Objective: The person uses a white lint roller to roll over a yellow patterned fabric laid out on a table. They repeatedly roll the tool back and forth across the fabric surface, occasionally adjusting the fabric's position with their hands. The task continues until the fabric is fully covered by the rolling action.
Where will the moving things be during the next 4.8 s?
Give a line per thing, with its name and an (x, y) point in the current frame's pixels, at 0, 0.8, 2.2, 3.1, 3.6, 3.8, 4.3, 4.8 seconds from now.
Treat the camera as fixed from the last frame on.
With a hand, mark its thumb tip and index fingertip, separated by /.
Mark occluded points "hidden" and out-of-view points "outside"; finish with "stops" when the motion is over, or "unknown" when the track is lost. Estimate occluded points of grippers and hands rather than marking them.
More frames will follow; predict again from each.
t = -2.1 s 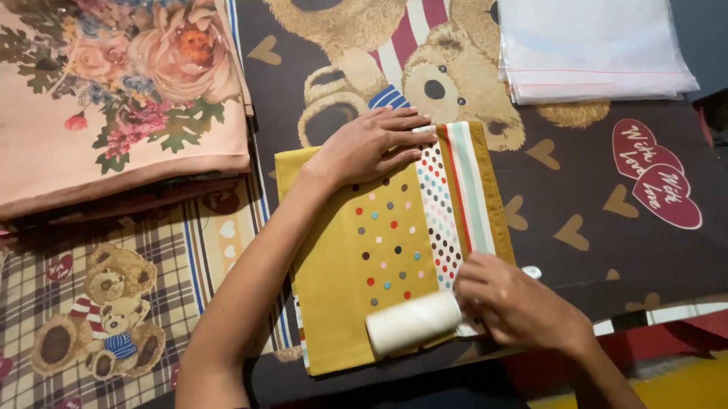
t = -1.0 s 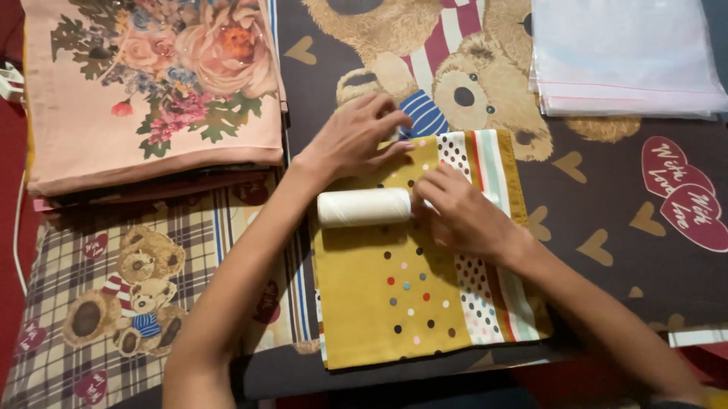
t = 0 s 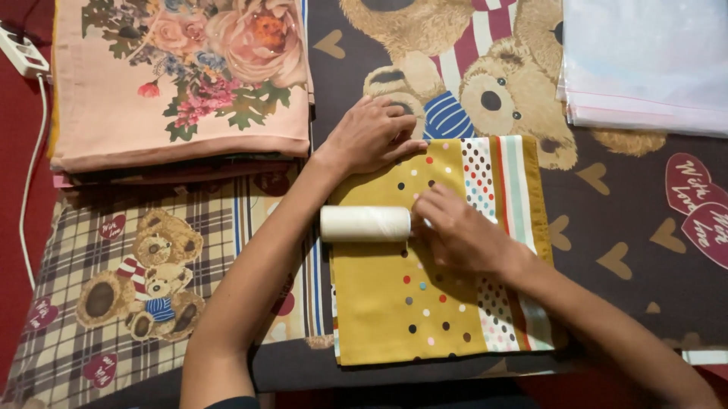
white lint roller: (371, 224) (376, 321) (381, 212) (377, 289) (373, 266) (377, 327) (377, 328) (411, 205)
left hand: (428, 145)/(400, 139) (428, 147)/(400, 140) (426, 143)/(401, 142) (426, 145)/(393, 142) (427, 145)/(393, 142) (426, 145)/(393, 143) (427, 146)/(392, 142) (434, 150)/(452, 133)
right hand: (428, 224)/(414, 226) (443, 303)/(422, 306) (438, 211)/(432, 216) (443, 274)/(427, 279) (427, 272)/(422, 269) (434, 319)/(427, 312) (429, 322)/(430, 320) (458, 214)/(458, 212)

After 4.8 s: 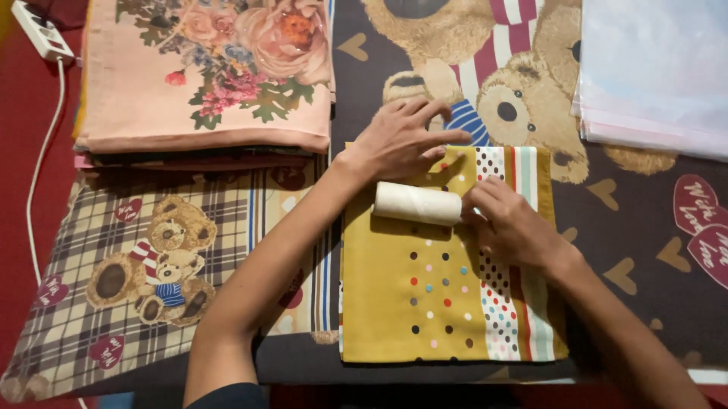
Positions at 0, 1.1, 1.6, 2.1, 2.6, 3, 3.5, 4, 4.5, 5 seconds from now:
white lint roller: (423, 206) (415, 322) (413, 335) (381, 218) (377, 264) (379, 299) (387, 349) (423, 271) (431, 288) (435, 295)
left hand: (449, 153)/(469, 137) (449, 154)/(469, 143) (448, 152)/(469, 142) (437, 150)/(422, 137) (435, 149)/(413, 140) (435, 147)/(412, 139) (435, 147)/(414, 141) (455, 157)/(477, 139) (466, 169)/(489, 152) (464, 169)/(487, 152)
right hand: (469, 218)/(470, 215) (461, 332)/(459, 313) (467, 331)/(457, 326) (433, 223)/(419, 223) (436, 265)/(425, 263) (430, 302)/(424, 294) (448, 333)/(436, 334) (477, 274)/(473, 276) (483, 300)/(479, 287) (481, 305)/(479, 292)

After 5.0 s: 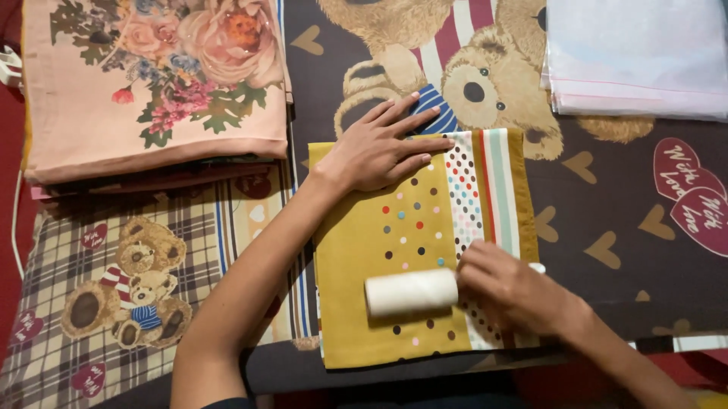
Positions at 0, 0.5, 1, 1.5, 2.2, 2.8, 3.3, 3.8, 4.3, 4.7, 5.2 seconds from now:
white lint roller: (416, 291) (426, 325) (436, 317) (443, 307) (443, 324) (467, 225) (466, 269) (474, 323) (470, 311) (494, 224) (501, 308)
left hand: (431, 161)/(455, 140) (430, 161)/(455, 141) (431, 161)/(453, 148) (429, 163)/(454, 142) (428, 162)/(453, 142) (482, 184)/(515, 155) (486, 174)/(508, 154) stops
right hand: (464, 296)/(459, 284) (478, 319)/(465, 305) (492, 308)/(486, 315) (504, 301)/(489, 297) (499, 313)/(491, 310) (516, 239)/(515, 232) (517, 278)/(515, 271) (521, 320)/(516, 313) (525, 307)/(515, 306) (547, 238)/(540, 234) (562, 304)/(555, 306)

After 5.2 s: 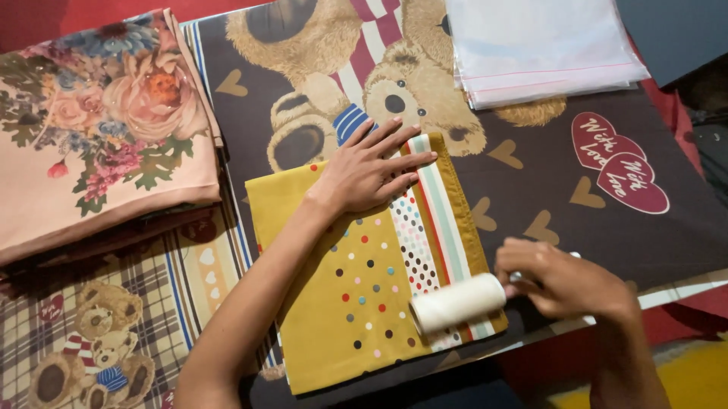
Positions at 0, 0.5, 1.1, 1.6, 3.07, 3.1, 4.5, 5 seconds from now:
white lint roller: (463, 302) (463, 286) (470, 256) (505, 157) (505, 157) (505, 157) (512, 162) (443, 251)
yellow polka-dot fabric with striped border: (373, 260) (373, 260) (373, 260) (377, 253) (379, 245) (379, 244) (355, 205) (355, 205)
left hand: (416, 177)/(437, 152) (416, 178)/(436, 153) (414, 176)/(434, 146) (369, 363)/(357, 311) (302, 177)/(298, 164) (301, 177)/(297, 161) (369, 200)/(377, 155) (423, 195)/(444, 161)
right hand: (520, 287)/(511, 291) (512, 285)/(508, 285) (518, 267)/(513, 257) (500, 231)/(514, 206) (407, 150)/(407, 139) (407, 149)/(406, 135) (530, 201)/(547, 190) (494, 252)/(489, 239)

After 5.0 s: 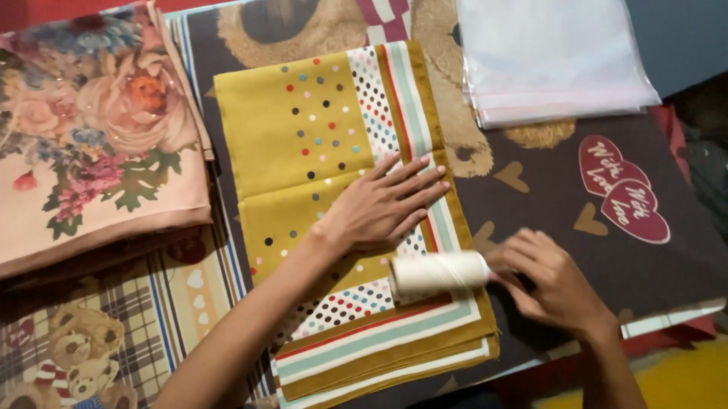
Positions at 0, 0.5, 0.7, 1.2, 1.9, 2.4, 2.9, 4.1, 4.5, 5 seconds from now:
white lint roller: (444, 272) (453, 320) (455, 267) (462, 294) (449, 257) (447, 260) (436, 269) (453, 308) (451, 307) (461, 337)
right hand: (496, 276)/(492, 264) (503, 305)/(495, 306) (509, 261)/(503, 258) (513, 276)/(518, 288) (506, 256)/(496, 257) (498, 260)/(496, 259) (488, 271)/(485, 267) (500, 300)/(496, 299) (504, 302)/(499, 301) (511, 322)/(509, 328)

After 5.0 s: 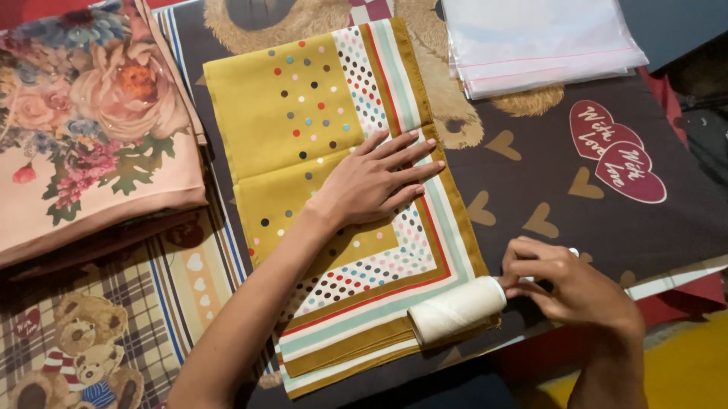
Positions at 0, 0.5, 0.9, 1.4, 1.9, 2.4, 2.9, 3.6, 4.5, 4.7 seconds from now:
white lint roller: (462, 308) (454, 268) (456, 247) (447, 230) (449, 249) (463, 295) (466, 307) (464, 298) (461, 245) (463, 248)
right hand: (511, 289)/(509, 293) (506, 258)/(502, 256) (508, 241)/(503, 243) (495, 232)/(495, 231) (499, 243)/(492, 242) (512, 280)/(505, 279) (510, 295)/(504, 291) (508, 285)/(498, 282) (510, 234)/(503, 232) (507, 240)/(506, 237)

